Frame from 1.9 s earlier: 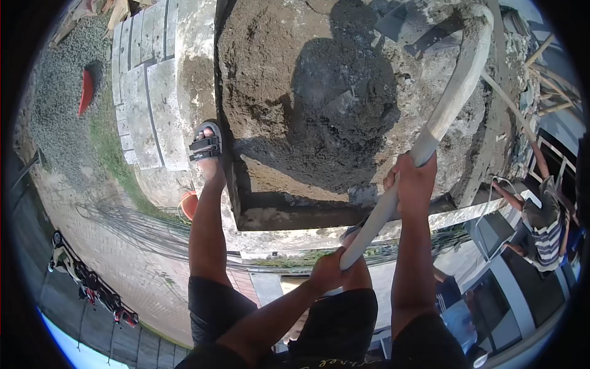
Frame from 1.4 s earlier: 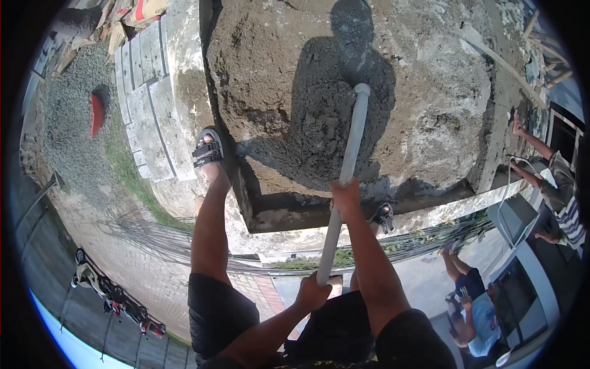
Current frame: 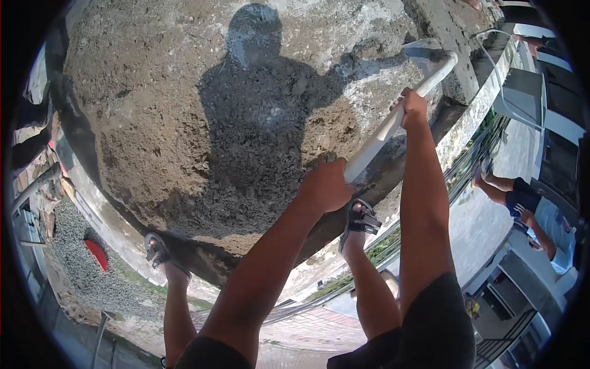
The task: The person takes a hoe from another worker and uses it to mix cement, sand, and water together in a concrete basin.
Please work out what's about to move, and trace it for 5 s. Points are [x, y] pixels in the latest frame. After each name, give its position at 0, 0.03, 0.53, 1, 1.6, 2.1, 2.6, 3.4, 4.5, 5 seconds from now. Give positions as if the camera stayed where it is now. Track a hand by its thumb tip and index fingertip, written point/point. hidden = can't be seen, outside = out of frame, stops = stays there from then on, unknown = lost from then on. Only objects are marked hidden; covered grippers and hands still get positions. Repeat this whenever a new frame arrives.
long-handled hoe: [387, 129] [373, 135] [277, 218] [217, 169] [150, 215] [219, 259] [145, 219] [98, 198] [129, 215] [151, 245]
left hand: [348, 193]/[339, 176] [337, 203]/[328, 186] outside/[255, 367] [259, 323]/[250, 310] [295, 350]/[282, 336] [299, 364]/[293, 355] [225, 317]/[223, 306] [163, 278]/[163, 272] [194, 298]/[199, 293] outside/[276, 366]
right hand: [401, 91]/[401, 94] [386, 98]/[387, 101] [247, 275]/[261, 256] [210, 198]/[220, 188] [139, 278]/[141, 253] [229, 289]/[235, 277] [160, 221]/[165, 216] [110, 200]/[113, 196] [142, 218]/[146, 207] [163, 313]/[160, 294]

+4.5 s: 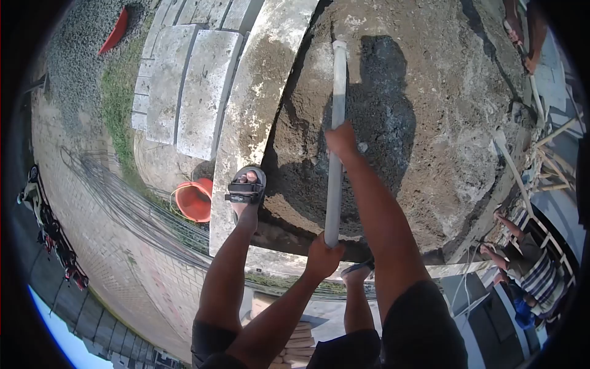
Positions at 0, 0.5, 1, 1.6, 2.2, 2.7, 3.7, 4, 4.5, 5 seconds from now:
long-handled hoe: [338, 116] [429, 218] [383, 226] [470, 184] [339, 253] [421, 262] [442, 229] [322, 217] [370, 190] [307, 233]
left hand: [339, 246]/[331, 241] [347, 343]/[342, 331] [346, 328]/[337, 318] [361, 277]/[357, 262] [319, 356]/[310, 349] [327, 321]/[325, 316] [326, 299]/[320, 296] [319, 310]/[311, 310] [312, 294]/[307, 289] [304, 341]/[299, 340]
right hand: [329, 128]/[339, 127] [401, 260]/[413, 247] [363, 235]/[369, 230] [453, 191]/[459, 186] [322, 278]/[327, 272] [391, 294]/[397, 289] [406, 250]/[412, 247] [310, 225]/[315, 225] [339, 220]/[347, 214] [295, 257]/[304, 249]

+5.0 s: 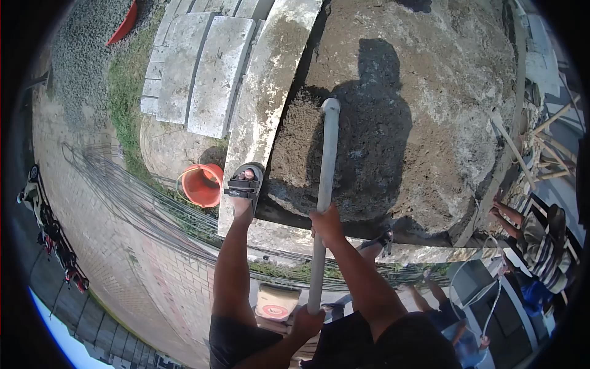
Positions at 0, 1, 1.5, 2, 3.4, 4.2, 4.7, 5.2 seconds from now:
long-handled hoe: [325, 189] [354, 203] [429, 152] [441, 223] [381, 204] [402, 209] [449, 261] [400, 236]
left hand: [325, 311]/[319, 312] [331, 329]/[323, 326] [375, 249]/[365, 246] [356, 306]/[349, 300] [321, 308]/[312, 304] [367, 275]/[353, 267] [397, 279]/[393, 270] [372, 270]/[365, 260]
right hand: [314, 215]/[322, 208] [338, 228]/[345, 221] [414, 155]/[417, 156] [425, 235]/[431, 232] [371, 224]/[376, 220] [386, 200]/[382, 202] [451, 257]/[450, 258] [388, 228]/[386, 229]

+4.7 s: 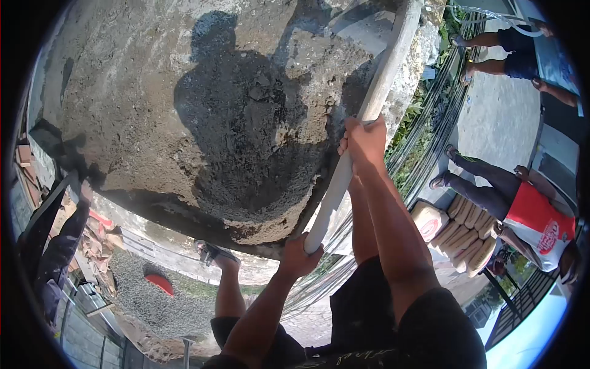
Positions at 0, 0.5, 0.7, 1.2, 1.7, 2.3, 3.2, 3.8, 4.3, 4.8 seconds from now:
long-handled hoe: [371, 108] [320, 161] [315, 173] [304, 188] [266, 192] [236, 144] [218, 178] [267, 226] [327, 124] [285, 192]
left hand: [322, 246]/[313, 239] [299, 260]/[290, 258] [294, 279]/[282, 276] [260, 327]/[253, 324] [289, 290]/[283, 289] [274, 228]/[270, 226] [281, 275]/[280, 277] [311, 344]/[302, 340] [306, 250]/[301, 247] [321, 294]/[318, 296]
right hand: [349, 122]/[357, 116] [309, 170]/[309, 173] [302, 182]/[304, 186] [261, 243]/[270, 234] [259, 203]/[265, 201] [209, 108]/[217, 100] [217, 194]/[224, 187] [263, 253]/[266, 249] [282, 180]/[288, 174] [282, 210]/[286, 212]

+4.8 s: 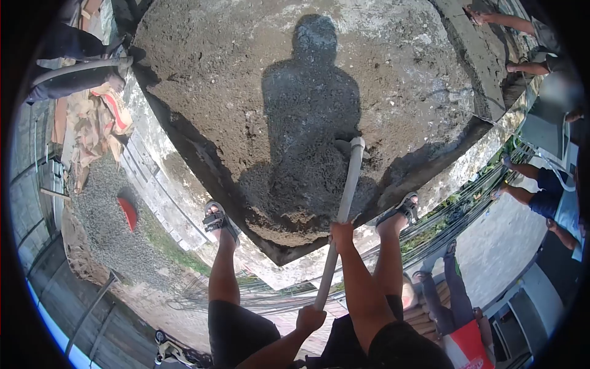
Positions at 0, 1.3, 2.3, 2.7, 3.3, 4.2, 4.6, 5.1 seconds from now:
long-handled hoe: [345, 208] [340, 145] [289, 265] [370, 236] [306, 240] [290, 247] [279, 266] [389, 245]
left hand: [324, 312]/[318, 313] [314, 294]/[311, 287] [234, 356]/[229, 346] [263, 288]/[265, 278] [260, 314]/[255, 306] [243, 316]/[237, 311] [191, 326]/[189, 315] [264, 274]/[263, 266]
right hand: [332, 223]/[335, 225] [294, 187]/[307, 179] [273, 269]/[275, 271] [342, 235]/[345, 236] [292, 242]/[294, 244] [276, 246]/[275, 246] [259, 264]/[260, 266] [361, 250]/[366, 250]

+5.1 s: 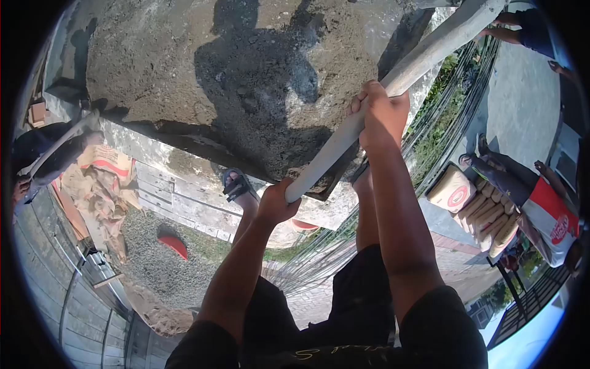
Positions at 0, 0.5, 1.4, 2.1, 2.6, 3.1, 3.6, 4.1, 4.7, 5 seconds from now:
long-handled hoe: [398, 79] [316, 172] [337, 148] [371, 90] [311, 177] [293, 190] [345, 46] [337, 144] [326, 139] [327, 95]
left hand: [299, 196]/[293, 187] [311, 274]/[306, 272] [311, 247]/[303, 242] [282, 212]/[279, 203] [300, 277]/[291, 274] [231, 300]/[224, 292] [305, 187]/[300, 177] [332, 264]/[329, 260] [342, 247]/[339, 245] [346, 232]/[342, 224]
right hand: [367, 85]/[373, 85] [306, 186]/[311, 184] [323, 156]/[325, 159] [335, 100]/[348, 97] [300, 190]/[300, 192] [267, 206]/[274, 205] [311, 64]/[319, 62] [321, 170]/[328, 164] [319, 156]/[325, 151] [302, 133]/[309, 119]

